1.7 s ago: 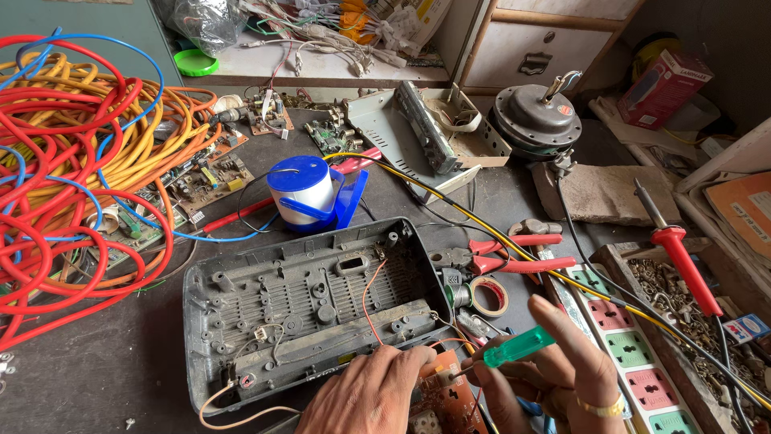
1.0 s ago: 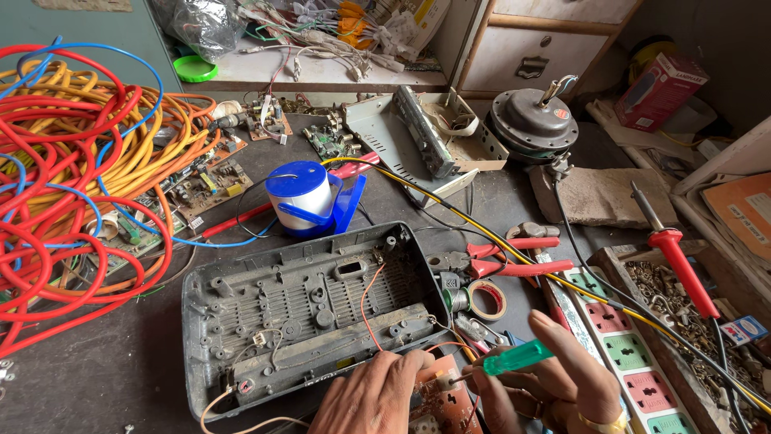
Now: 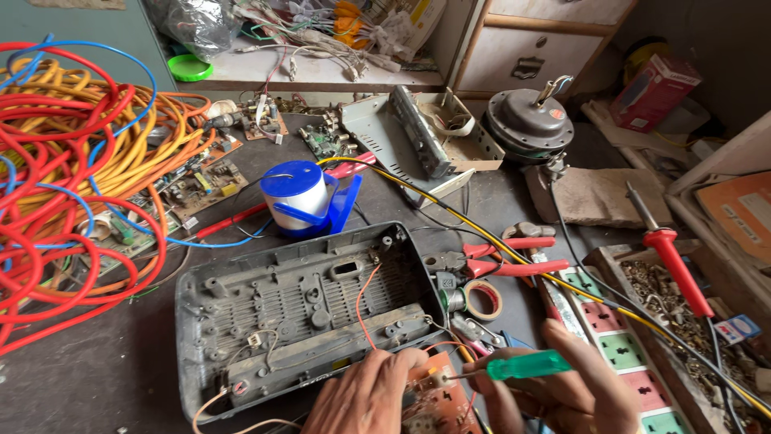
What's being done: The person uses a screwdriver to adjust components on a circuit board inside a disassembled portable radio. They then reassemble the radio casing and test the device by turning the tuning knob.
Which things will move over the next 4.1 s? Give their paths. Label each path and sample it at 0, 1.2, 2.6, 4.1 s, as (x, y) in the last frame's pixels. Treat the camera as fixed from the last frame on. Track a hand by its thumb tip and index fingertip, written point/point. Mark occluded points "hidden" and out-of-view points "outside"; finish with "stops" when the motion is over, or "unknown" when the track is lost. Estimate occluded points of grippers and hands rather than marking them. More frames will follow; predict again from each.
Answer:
green-handled screwdriver: (514, 368) (575, 326) (515, 343) (515, 343)
brown radio circuit board: (438, 400) (440, 399) (391, 380) (395, 379)
left hand: (428, 402)/(419, 353) (417, 404)/(410, 335) (384, 433)/(378, 320) outside/(381, 319)
right hand: (492, 376)/(559, 325) (548, 347)/(630, 276) (410, 400)/(413, 371) (410, 413)/(419, 368)

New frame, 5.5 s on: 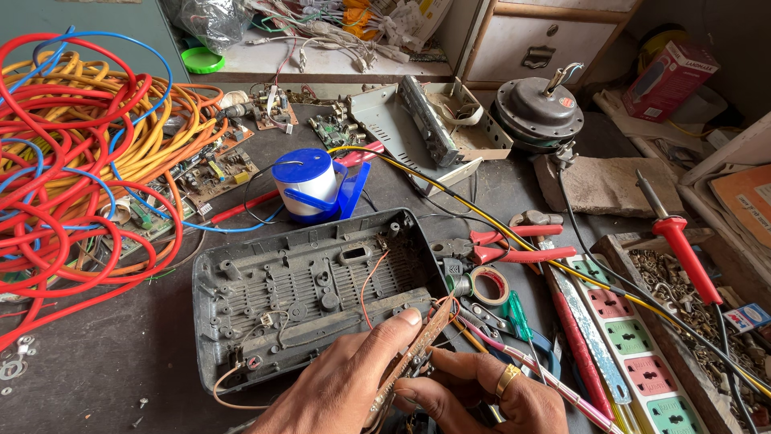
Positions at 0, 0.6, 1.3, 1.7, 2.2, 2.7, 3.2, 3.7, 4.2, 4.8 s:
brown radio circuit board: (410, 358) (407, 354) (411, 358) (411, 358) (415, 355) (415, 349) (408, 349) (414, 356) (414, 357) (439, 352)
black radio front casing with speaker and tuning wheel: hidden hidden hidden hidden (401, 429) (401, 429) (401, 429) (401, 429) (401, 429) (382, 433)
left hand: (394, 402)/(398, 314) (391, 400)/(391, 309) (400, 403)/(396, 312) (397, 396)/(403, 316) (399, 400)/(403, 312) (406, 410)/(400, 308) (400, 407)/(396, 305) (409, 407)/(407, 305) (405, 402)/(409, 308) (392, 429)/(414, 341)
right hand: (414, 388)/(432, 361) (417, 387)/(435, 340) (424, 379)/(431, 355) (424, 383)/(433, 362) (445, 391)/(431, 348) (424, 384)/(431, 349) (438, 377)/(451, 336) (428, 392)/(434, 344) (425, 399)/(438, 341) outside/(469, 404)

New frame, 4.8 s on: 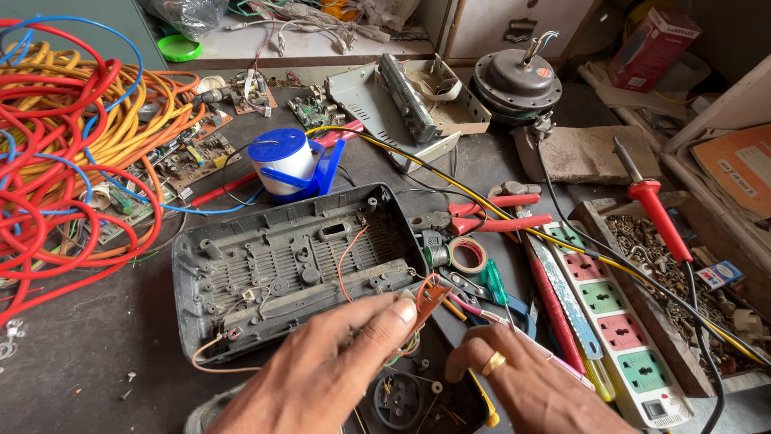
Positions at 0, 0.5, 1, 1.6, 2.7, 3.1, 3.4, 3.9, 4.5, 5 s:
brown radio circuit board: (416, 316) (390, 314) (380, 312) (415, 318) (383, 336) (378, 334) (379, 332) (378, 333) (379, 323) (383, 319)
black radio front casing with speaker and tuning wheel: (367, 398) (368, 394) (370, 388) (377, 386) (362, 403) (351, 405) (351, 405) (351, 405) (351, 405) (357, 402)
left hand: (373, 390)/(390, 306) (368, 380)/(382, 286) (351, 405)/(357, 290) (378, 382)/(429, 287) (418, 331)/(371, 365) (411, 332)/(411, 334) (378, 367)/(420, 303) (387, 364)/(419, 307) (363, 362)/(415, 292) (357, 371)/(416, 289)
right hand: (459, 424)/(453, 369) (463, 414)/(447, 335) (499, 374)/(500, 388) (501, 395)/(520, 309) (484, 386)/(481, 376) (473, 406)/(464, 388) (400, 400)/(414, 354) (403, 393)/(413, 362) (449, 406)/(443, 314) (474, 383)/(477, 385)

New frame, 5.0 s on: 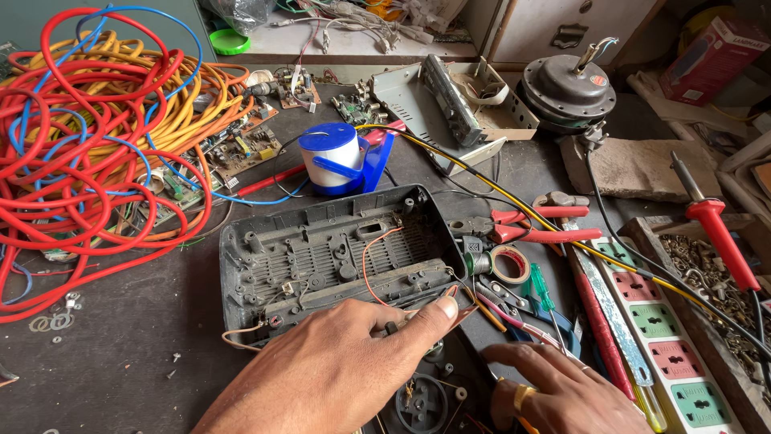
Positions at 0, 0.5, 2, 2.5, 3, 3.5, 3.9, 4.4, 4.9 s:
brown radio circuit board: (422, 323) (423, 323) (446, 328) (439, 329) (397, 339) (397, 343) (400, 347) (402, 340) (401, 340)
black radio front casing with speaker and tuning wheel: (385, 404) (407, 395) (405, 384) (410, 373) (398, 389) (386, 397) stops
left hand: (392, 373)/(457, 295) (449, 308)/(381, 355) (445, 300)/(373, 370) (442, 285)/(384, 366) (416, 283)/(415, 351) (408, 289)/(411, 365) (414, 292)/(400, 346) (422, 285)/(410, 352) (428, 283)/(415, 351)
right hand: (502, 396)/(504, 398) (501, 404)/(512, 364) (476, 398)/(474, 392) (491, 399)/(490, 387) (483, 423)/(484, 398) (425, 389)/(450, 363) (407, 379)/(428, 355) (442, 415)/(439, 388) (441, 424)/(436, 391)

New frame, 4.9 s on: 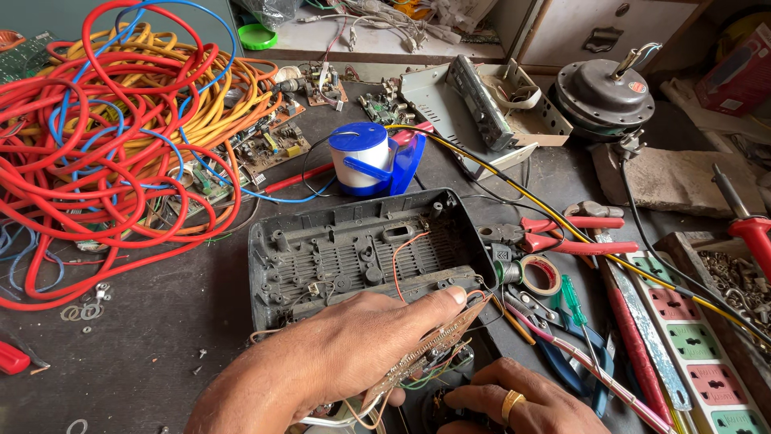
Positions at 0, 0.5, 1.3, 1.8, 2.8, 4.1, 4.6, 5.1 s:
brown radio circuit board: (428, 348) (427, 348) (444, 349) (442, 354) (437, 334) (446, 356) (442, 361) (438, 365)
left hand: (459, 292)/(439, 360) (456, 294)/(431, 360) (455, 313)/(417, 360) (471, 302)/(422, 360) (400, 397)/(468, 316) (490, 356)/(411, 370) (474, 360)/(411, 366) (472, 365)/(416, 387)
right hand: outside/(455, 400) outside/(454, 401) (445, 390)/(458, 368) (450, 392)/(457, 361) (511, 412)/(513, 380) (520, 368)/(474, 344) (508, 377)/(467, 361) (520, 372)/(479, 368)

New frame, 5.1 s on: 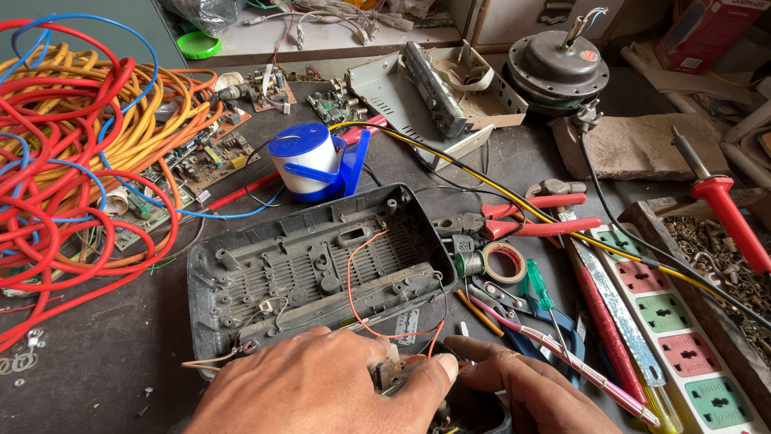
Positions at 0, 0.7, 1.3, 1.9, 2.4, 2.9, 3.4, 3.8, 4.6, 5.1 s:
brown radio circuit board: (404, 371) (428, 379) (427, 381) (419, 391) (432, 391) (433, 392) (438, 389) (437, 387) (432, 394) (430, 406)
black radio front casing with speaker and tuning wheel: (379, 417) (381, 416) (385, 414) (379, 404) (362, 395) (350, 397) (347, 397) (346, 397) (337, 399) (338, 407)
left hand: (435, 369)/(386, 396) (409, 352)/(385, 398) (410, 359)/(381, 404) (438, 414)/(395, 379) (398, 381)/(375, 375) (420, 411)/(410, 377) (407, 409)/(408, 354) (425, 411)/(408, 351) (408, 414)/(416, 352) (396, 425)/(426, 341)
right hand: (502, 362)/(461, 362) (485, 412)/(473, 360) (484, 376)/(459, 356) (492, 376)/(477, 362) (486, 375)/(474, 363) (491, 382)/(479, 372) (497, 373)/(492, 378) (484, 373)/(478, 377) (482, 373)/(474, 383) (519, 418)/(493, 376)

